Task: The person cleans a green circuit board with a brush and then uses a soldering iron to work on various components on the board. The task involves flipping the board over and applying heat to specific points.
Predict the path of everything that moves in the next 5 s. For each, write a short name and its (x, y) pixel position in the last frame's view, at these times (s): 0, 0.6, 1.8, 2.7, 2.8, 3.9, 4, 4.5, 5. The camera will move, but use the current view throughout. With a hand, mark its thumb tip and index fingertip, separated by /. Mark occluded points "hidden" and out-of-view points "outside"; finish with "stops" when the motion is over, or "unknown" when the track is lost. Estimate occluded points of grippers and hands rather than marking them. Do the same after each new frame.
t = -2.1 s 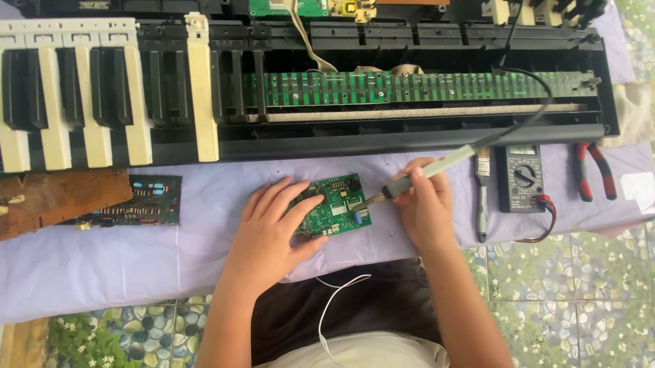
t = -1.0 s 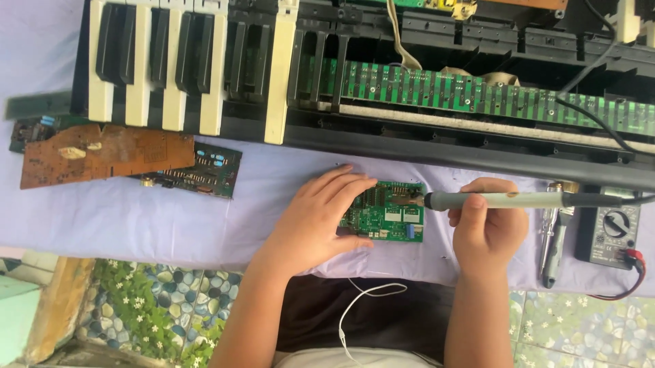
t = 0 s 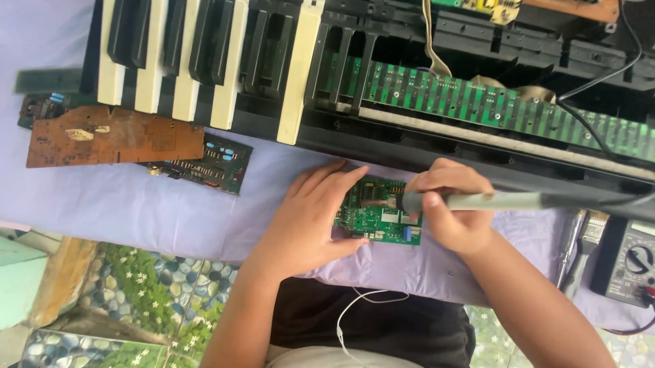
grey soldering iron: (473, 201) (518, 213) (493, 216) (500, 203) (494, 205) (506, 218) (503, 221) (504, 211) (500, 221)
small green circuit board: (380, 211) (383, 208) (389, 211) (390, 214) stops
left hand: (365, 241)/(365, 170) (367, 242)/(367, 173) (370, 242)/(379, 176) (371, 245)/(380, 182) (372, 245)/(379, 181) (381, 243)/(388, 181) stops
right hand: (428, 194)/(419, 187) (484, 199)/(481, 188) (464, 206)/(458, 195) (470, 194)/(455, 187) (461, 192)/(450, 187) (471, 207)/(463, 195) (464, 212)/(457, 192) (463, 202)/(453, 188) (457, 213)/(452, 200)

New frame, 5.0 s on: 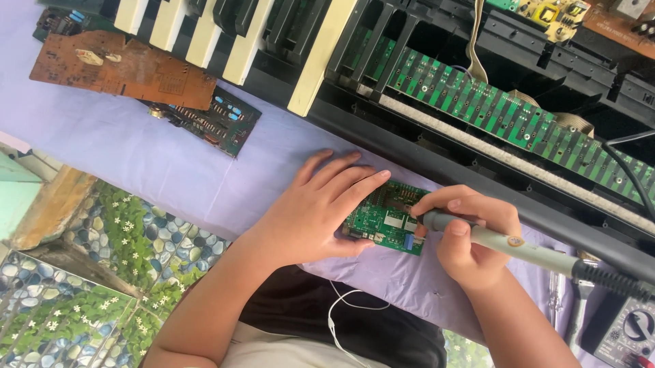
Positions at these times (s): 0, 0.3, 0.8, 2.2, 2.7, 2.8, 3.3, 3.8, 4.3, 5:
grey soldering iron: (501, 242) (504, 237) (509, 234) (508, 240) (513, 239) (513, 240) (515, 241) (505, 239) (508, 238) (520, 238)
right hand: (456, 223)/(454, 209) (461, 218)/(453, 204) (468, 212)/(459, 195) (461, 215)/(456, 196) (471, 213)/(461, 194) (470, 215)/(460, 195) (471, 217)/(462, 193) (459, 215)/(452, 194) (461, 217)/(463, 198) (476, 221)/(475, 200)

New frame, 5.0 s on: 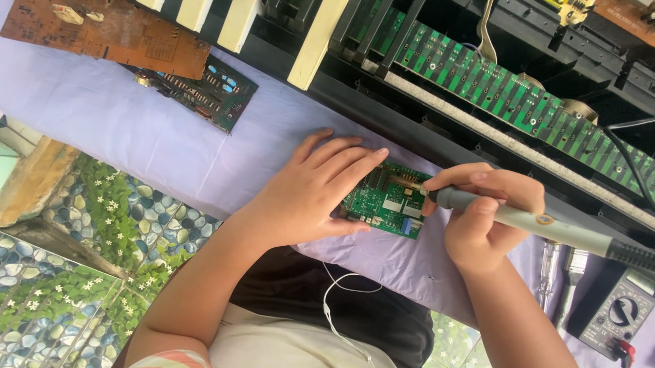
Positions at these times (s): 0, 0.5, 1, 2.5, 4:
grey soldering iron: (527, 221) (521, 234) (496, 249) (495, 228) (504, 224)
right hand: (483, 202)/(482, 182) (476, 218)/(477, 195) (454, 237)/(451, 210) (451, 221)/(453, 198) (462, 215)/(462, 191)

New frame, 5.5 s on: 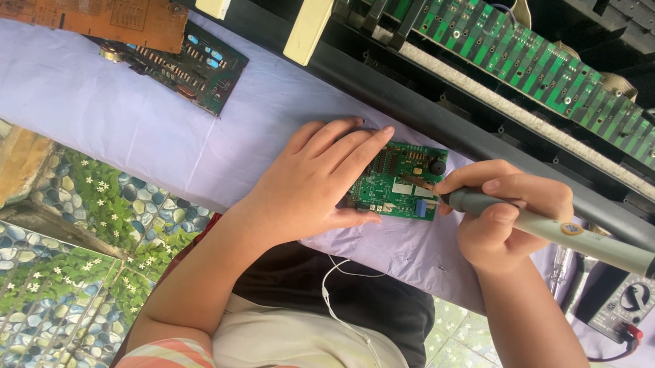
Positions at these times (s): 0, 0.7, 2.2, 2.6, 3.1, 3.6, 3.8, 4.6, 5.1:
grey soldering iron: (549, 229) (551, 227) (556, 223) (555, 223) (566, 218) (558, 214) (565, 207) (535, 228) (528, 230)
left hand: (381, 220)/(387, 134) (380, 220)/(387, 134) (381, 221)/(387, 134) (380, 221)/(386, 134) (380, 221)/(388, 134) (380, 218)/(393, 136) (380, 218)/(389, 132) (378, 221)/(376, 138) (377, 221)/(375, 138)
right hand: (505, 208)/(504, 186) (508, 205)/(507, 184) (510, 200)/(508, 181) (510, 198)/(505, 179) (518, 196)/(512, 173) (508, 191)/(504, 170) (517, 187)/(508, 168) (486, 206)/(482, 188) (480, 210)/(470, 187)

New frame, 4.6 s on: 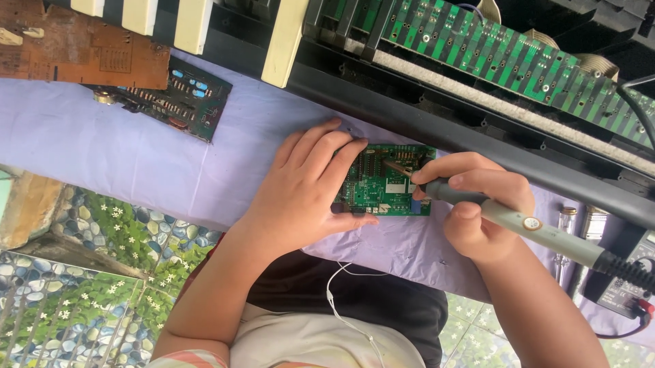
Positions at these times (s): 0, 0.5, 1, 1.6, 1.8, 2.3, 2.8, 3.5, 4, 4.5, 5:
grey soldering iron: (517, 222) (511, 224) (520, 219) (524, 219) (523, 219) (521, 217) (529, 213) stops
right hand: (468, 204)/(465, 186) (462, 209)/(453, 186) (472, 203)/(465, 179) (474, 202)/(466, 182) (474, 205)/(466, 182) (471, 203)/(465, 180) (481, 198)/(475, 175) (482, 203)/(475, 180) (474, 203)/(470, 179) stops

